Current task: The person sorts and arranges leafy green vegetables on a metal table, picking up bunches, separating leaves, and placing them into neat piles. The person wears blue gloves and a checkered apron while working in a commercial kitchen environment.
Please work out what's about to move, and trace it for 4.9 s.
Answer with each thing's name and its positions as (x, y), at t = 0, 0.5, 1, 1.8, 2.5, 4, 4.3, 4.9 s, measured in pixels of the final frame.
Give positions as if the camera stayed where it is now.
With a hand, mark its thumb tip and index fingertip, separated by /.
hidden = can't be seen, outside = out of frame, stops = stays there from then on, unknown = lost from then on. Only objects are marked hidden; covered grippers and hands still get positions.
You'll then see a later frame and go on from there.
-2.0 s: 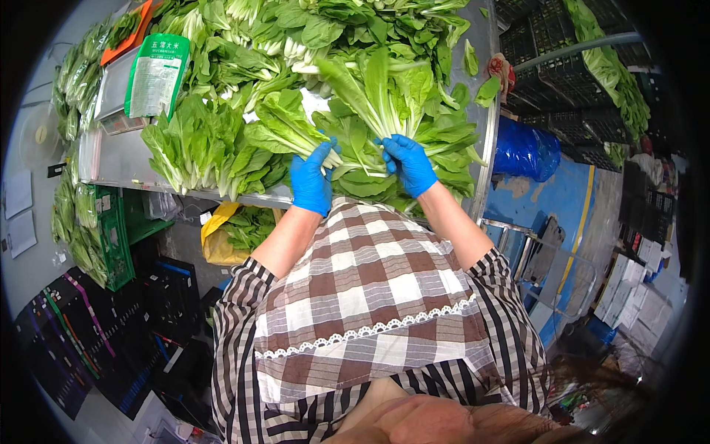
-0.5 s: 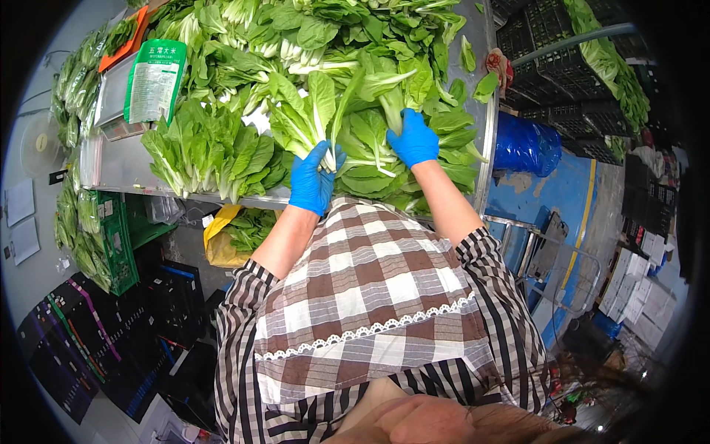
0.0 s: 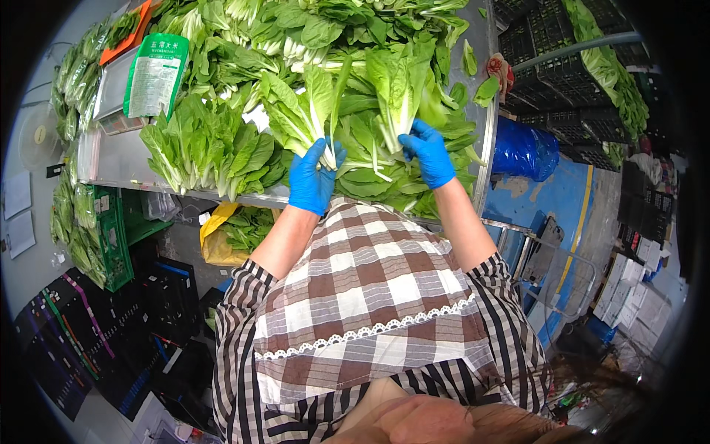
bunch of pale bok choy hearts: (305, 113) (331, 118) (318, 114) (334, 111) (316, 111) (184, 139) stops
bok choy head with spreading leaves: (397, 94) (351, 103) (358, 108) hidden hidden hidden hidden hidden
small bunch of bok choy leaves: hidden hidden hidden hidden hidden (353, 125) (374, 129) (367, 113)
left hand: (319, 142)/(320, 135) (355, 155)/(349, 137) (331, 146)/(342, 139) (340, 150)/(343, 137) (336, 150)/(342, 136) (191, 163)/(166, 150) (222, 155)/(207, 140) (366, 153)/(365, 144)
right hand: (399, 138)/(397, 130) (355, 172)/(361, 146) (366, 157)/(367, 137) (358, 168)/(358, 140) (344, 173)/(349, 137) (380, 146)/(384, 139) (403, 134)/(421, 136) (374, 159)/(380, 154)

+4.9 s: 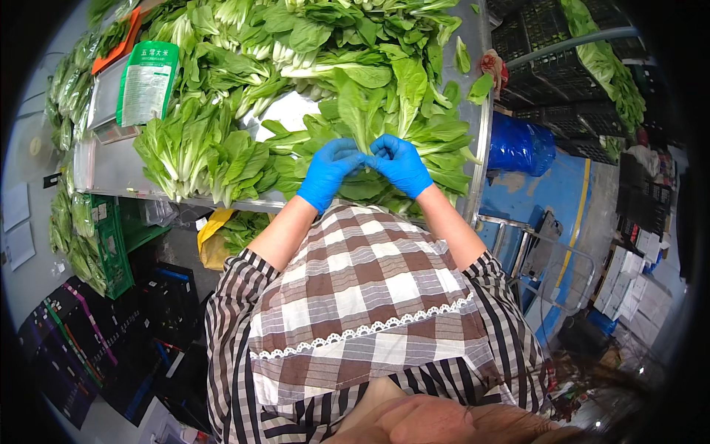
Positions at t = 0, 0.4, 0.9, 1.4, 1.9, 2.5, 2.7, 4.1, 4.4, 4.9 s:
broad light green bok choy leaf: (408, 89) (408, 89) (408, 89) (408, 89) (408, 89) (408, 89) (408, 89) (408, 89) (415, 86) (402, 103)
small bunch of bok choy leaves: (358, 114) (344, 118) (325, 123) (335, 125) (307, 134) (288, 144) (316, 139) stops
left hand: (358, 154)/(358, 145) (343, 155)/(349, 148) (343, 156)/(348, 147) (341, 157)/(345, 151) (336, 151)/(339, 146) (322, 151)/(327, 149) (340, 156)/(345, 150) stops
right hand: (366, 160)/(372, 154) (361, 161)/(366, 156) (348, 172)/(354, 156) (354, 166)/(357, 153) (366, 152)/(365, 151) (377, 140)/(387, 135) (395, 134)/(411, 137) (377, 119)/(382, 127) (391, 109)/(392, 116) (370, 146)/(369, 142)

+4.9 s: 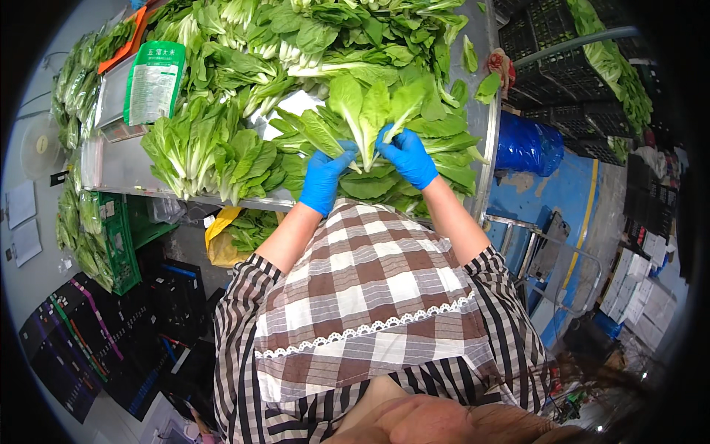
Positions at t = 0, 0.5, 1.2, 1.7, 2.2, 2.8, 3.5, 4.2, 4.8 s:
broad light green bok choy leaf: (406, 104) (406, 98) (397, 112) (407, 102) (384, 104) (419, 117) hidden hidden hidden
small bunch of bok choy leaves: (322, 135) (320, 130) (313, 127) (313, 127) (308, 123) (300, 125) (313, 122) (307, 122) (289, 131)
left hand: (349, 154)/(350, 145) (354, 159)/(348, 141) (348, 157)/(342, 140) (347, 156)/(340, 137) (350, 155)/(345, 141) (333, 152)/(334, 138) (333, 156)/(339, 142) (330, 147)/(335, 140) (317, 149)/(320, 143)
right hand: (377, 145)/(376, 142) (365, 155)/(369, 140) (364, 165)/(359, 161) (363, 162)/(363, 159) (355, 165)/(359, 155) (380, 147)/(376, 138) (416, 91)/(429, 77) (398, 119)/(399, 107) (302, 70)/(302, 69)

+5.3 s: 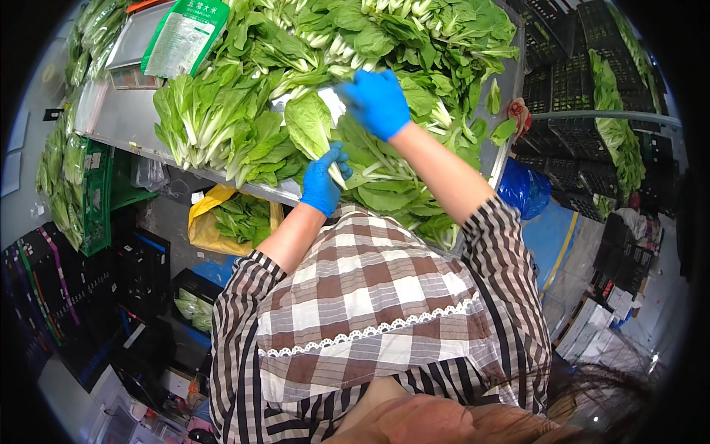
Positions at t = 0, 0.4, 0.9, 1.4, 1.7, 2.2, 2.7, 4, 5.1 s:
small bunch of bok choy leaves: (311, 127) (316, 128) (322, 127) (303, 123) (326, 134) (311, 126) (317, 124) (309, 123) (324, 122)
long bok choy head: (408, 102) (399, 133) (386, 133) (374, 102) (396, 128) (390, 128) (394, 130) hidden hidden
left hand: (333, 151)/(337, 145) (338, 151)/(342, 147) (336, 152)/(338, 146) (328, 146)/(329, 137) (347, 154)/(346, 140) (337, 159)/(336, 141) (339, 161)/(336, 142) (333, 153)/(332, 139) (338, 155)/(343, 146)
right hand: (350, 101)/(340, 96) (416, 180)/(418, 170) (418, 168)/(418, 164) (397, 152)/(398, 143) (364, 179)/(366, 167) (411, 167)/(421, 154) (407, 171)/(421, 162) (357, 164)/(359, 173) (405, 166)/(401, 162)

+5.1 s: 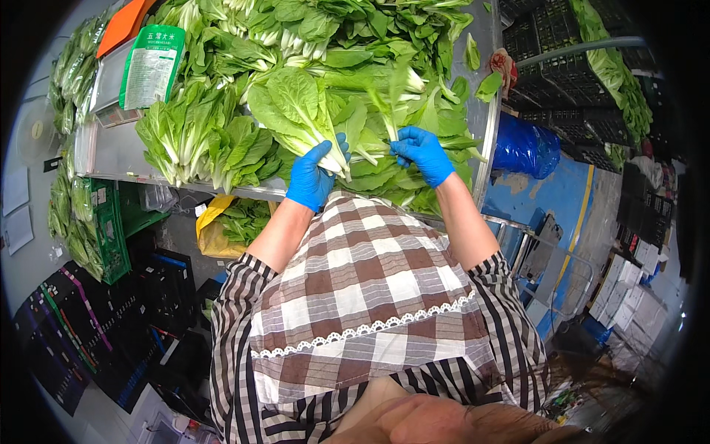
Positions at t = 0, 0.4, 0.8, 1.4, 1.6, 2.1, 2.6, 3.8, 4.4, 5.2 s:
small bunch of bok choy leaves: (297, 114) (309, 115) (308, 117) (181, 126) (179, 126) (173, 133) stops
pile of dark green leaves: (241, 153) (241, 153) (241, 153) (241, 153) (241, 153) (244, 153) (224, 140) (232, 152) stops
large leafy bok choy head: (377, 81) (377, 81) (377, 81) (377, 81) (377, 81) (377, 81) (377, 81) (405, 105) (358, 100) (313, 108)
left hand: (324, 143)/(330, 133) (337, 147)/(336, 134) (336, 149)/(335, 137) (205, 161)/(172, 139) (203, 160)/(173, 139) (258, 180)/(238, 141) (239, 157)/(211, 135) (360, 172)/(357, 152) (383, 165)/(370, 154) (354, 157)/(351, 134)
right hand: (396, 143)/(393, 140) (361, 160)/(367, 153) (356, 156)/(360, 149) (389, 130)/(389, 125) (393, 128)/(392, 123) (381, 132)/(381, 127) (398, 122)/(398, 117) (438, 147)/(432, 141) (395, 166)/(390, 156) (363, 168)/(367, 153)

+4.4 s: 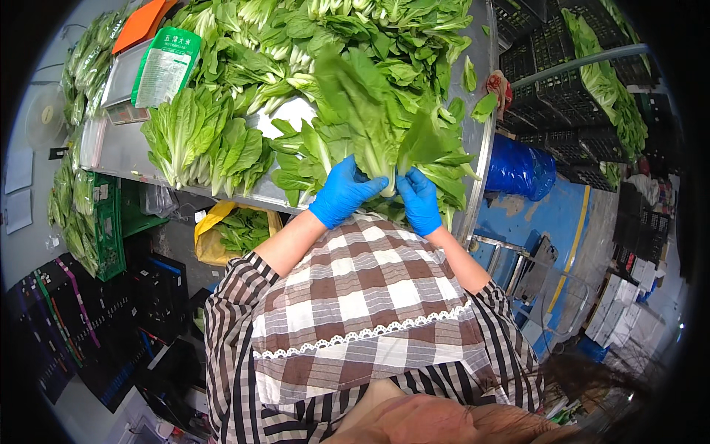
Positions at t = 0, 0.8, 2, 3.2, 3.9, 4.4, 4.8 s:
large leafy bok choy head: (364, 117) (321, 122) (331, 123) (330, 131) (290, 145) (284, 140) (292, 134)
bunch of outer bok choy leaves: hidden hidden hidden (422, 139) (448, 136) (372, 161) (372, 161)
slender bok choy head: hidden (425, 112) (425, 112) (425, 112) (420, 114) (417, 115) (439, 101)
left hand: (385, 180)/(372, 169) (357, 171)/(355, 149) (350, 171)/(350, 150) (350, 169)/(346, 152) (319, 152)/(316, 139) (311, 155)/(311, 142) (320, 150)/(321, 132)
right hand: (395, 182)/(392, 172) (365, 182)/(370, 168) (364, 179)/(374, 165) (369, 180)/(368, 168) (391, 188)/(397, 174) (434, 139)/(441, 132) (441, 147)/(438, 143)

